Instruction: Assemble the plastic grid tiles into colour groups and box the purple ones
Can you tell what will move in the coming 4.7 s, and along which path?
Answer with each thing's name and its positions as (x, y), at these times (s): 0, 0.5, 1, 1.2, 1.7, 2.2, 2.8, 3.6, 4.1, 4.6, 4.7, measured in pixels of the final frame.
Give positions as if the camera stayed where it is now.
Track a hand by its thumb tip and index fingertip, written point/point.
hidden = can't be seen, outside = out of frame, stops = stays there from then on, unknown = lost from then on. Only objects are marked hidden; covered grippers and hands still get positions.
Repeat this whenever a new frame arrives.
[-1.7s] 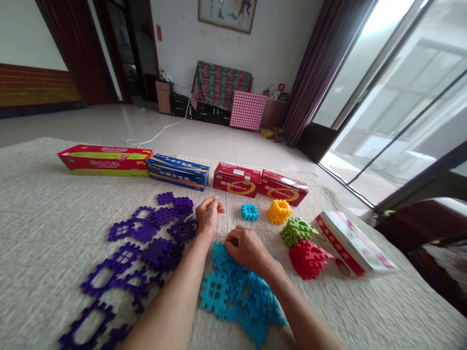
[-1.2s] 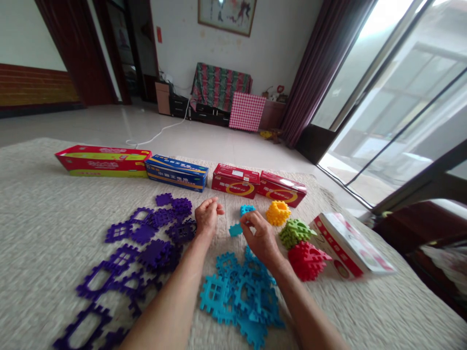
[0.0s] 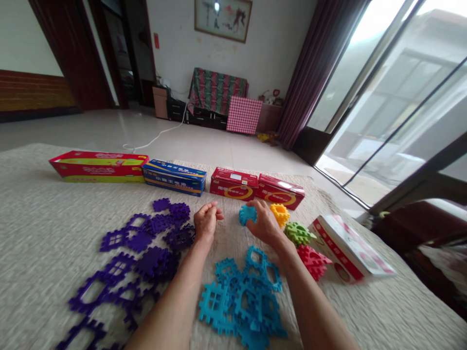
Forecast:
blue frame tile: (255, 258) (255, 258) (254, 261) (259, 255) (244, 236) (242, 243) (248, 213) stops
blue cut-out tile: hidden hidden hidden hidden hidden hidden (253, 272) (253, 272) (253, 272) (257, 267) (253, 256)
left hand: (217, 206)/(217, 204) (217, 207)/(218, 204) (218, 208)/(218, 204) (218, 208)/(218, 204) (217, 208)/(219, 204) (218, 208)/(218, 204) (218, 207)/(218, 204) (223, 214)/(226, 209) (231, 256)/(240, 251) (238, 250)/(245, 247) (237, 249)/(244, 246)
right hand: (252, 220)/(246, 206) (256, 228)/(248, 221) (260, 253)/(255, 252) (262, 249)/(256, 248) (249, 244)/(243, 240) (250, 255)/(240, 238) (254, 219)/(249, 206) (270, 266)/(260, 249) (271, 289)/(268, 265) (268, 261)/(261, 263) (262, 246)/(257, 255)

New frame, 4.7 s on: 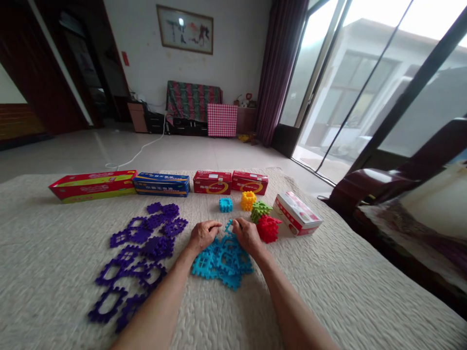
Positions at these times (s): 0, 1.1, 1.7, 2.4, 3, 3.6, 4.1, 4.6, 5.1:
blue cut-out tile: (230, 230) (229, 228) (226, 202) (229, 201) (228, 201) hidden hidden hidden hidden
blue lattice tile: (211, 244) (211, 244) (211, 244) (211, 244) (211, 244) (211, 244) (211, 244) (211, 243) (222, 212)
left hand: (218, 228)/(223, 225) (224, 232)/(235, 222) (223, 205)/(226, 196) (225, 206)/(224, 194) (213, 207)/(215, 198) (215, 208)/(221, 198) (213, 204)/(215, 196) (210, 201)/(210, 195) (211, 200)/(210, 195)
right hand: (234, 220)/(232, 229) (242, 218)/(236, 217) (242, 217)/(235, 217) (241, 216)/(235, 216) (235, 218)/(234, 205) (230, 212)/(230, 199) (231, 214)/(227, 213) (217, 237)/(213, 239) (228, 215)/(225, 216)

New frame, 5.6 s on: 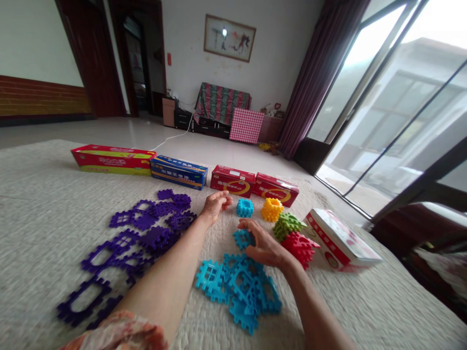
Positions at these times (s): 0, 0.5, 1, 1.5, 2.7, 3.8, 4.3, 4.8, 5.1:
blue lattice tile: (244, 238) (244, 236) (244, 205) (245, 202) hidden hidden hidden hidden hidden
blue four-pane window tile: (210, 275) (210, 275) (210, 275) (210, 275) hidden hidden (228, 250) stops
left hand: (228, 200)/(229, 193) (228, 199)/(228, 193) (228, 199)/(229, 192) (229, 202)/(231, 195) (228, 292)/(243, 262) (245, 232)/(244, 219) (232, 217)/(234, 218) (241, 226)/(246, 222) (245, 235)/(249, 239)
right hand: (252, 248)/(239, 230) (251, 243)/(239, 228) (250, 207)/(243, 196) (257, 226)/(247, 219) (245, 307)/(253, 260) (250, 258)/(258, 228) (255, 264)/(258, 229) (253, 261)/(256, 235) (255, 254)/(257, 234)

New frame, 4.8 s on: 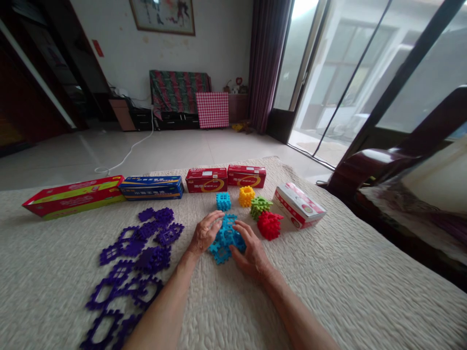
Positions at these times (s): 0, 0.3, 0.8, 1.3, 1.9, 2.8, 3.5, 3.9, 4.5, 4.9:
blue square grid tile: hidden hidden (232, 241) (229, 231) (220, 197) (220, 197) (220, 197) (220, 197) hidden hidden
blue frame tile: hidden hidden (229, 220) (229, 220) (229, 220) (230, 219) (226, 226) (229, 227) (227, 207) (224, 203)
left hand: (220, 222)/(225, 216) (226, 228)/(230, 229) (219, 222)/(223, 220) (208, 212)/(211, 212) stops
right hand: (234, 247)/(232, 227) (234, 241)/(233, 226) (242, 253)/(229, 233) (236, 240)/(229, 222) (224, 201)/(215, 188) (235, 224)/(227, 212) (225, 231)/(220, 227) (227, 233)/(225, 232) (223, 213)/(221, 201) (225, 212)/(218, 201)

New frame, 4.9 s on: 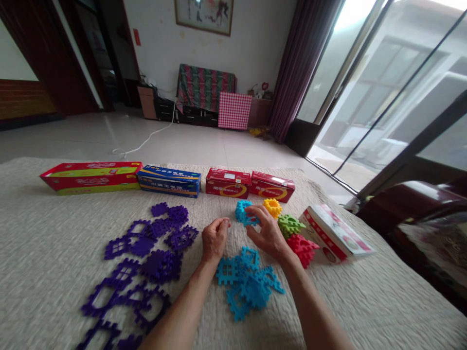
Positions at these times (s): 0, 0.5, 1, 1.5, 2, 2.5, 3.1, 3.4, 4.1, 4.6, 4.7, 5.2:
blue window tile: (250, 258) (250, 238) (250, 239) (247, 221) (246, 220) (247, 221) (247, 221) hidden hidden hidden hidden hidden
blue frame tile: hidden hidden hidden (249, 259) (249, 259) (249, 259) (252, 240) (247, 222) (246, 225) (246, 225) (246, 225) hidden
blue four-pane window tile: (228, 271) (228, 271) (228, 271) (228, 271) (228, 271) (228, 271) (228, 271) (228, 271) (228, 271) (227, 278) (227, 278) (240, 244)
right hand: (249, 226)/(243, 212) (256, 246)/(242, 230) (255, 245)/(244, 231) (248, 229)/(247, 211) (251, 228)/(246, 211) (252, 250)/(248, 245) (255, 236)/(251, 234) (254, 219)/(249, 215) (254, 224)/(250, 222) (237, 271)/(229, 259) (232, 281)/(224, 262) (242, 253)/(237, 232)

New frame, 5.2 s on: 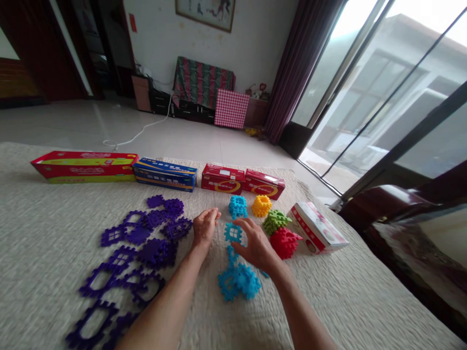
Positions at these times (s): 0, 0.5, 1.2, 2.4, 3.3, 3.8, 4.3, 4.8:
blue four-pane window tile: (233, 233) (239, 220) (239, 222) (239, 222) (239, 222) hidden hidden hidden
blue frame tile: (247, 280) (247, 280) (247, 280) (243, 280) (243, 254) (241, 228) (238, 223) (239, 224)
blue triangular tile: (259, 262) (259, 262) (256, 262) (249, 260) (249, 260) (249, 260) (249, 260) hidden
right hand: (235, 243)/(231, 224) (241, 228)/(239, 211) (256, 260)/(250, 249) (243, 289)/(234, 284) (241, 262)/(237, 240) (243, 240)/(238, 220) (244, 233)/(235, 215) (240, 285)/(228, 271)

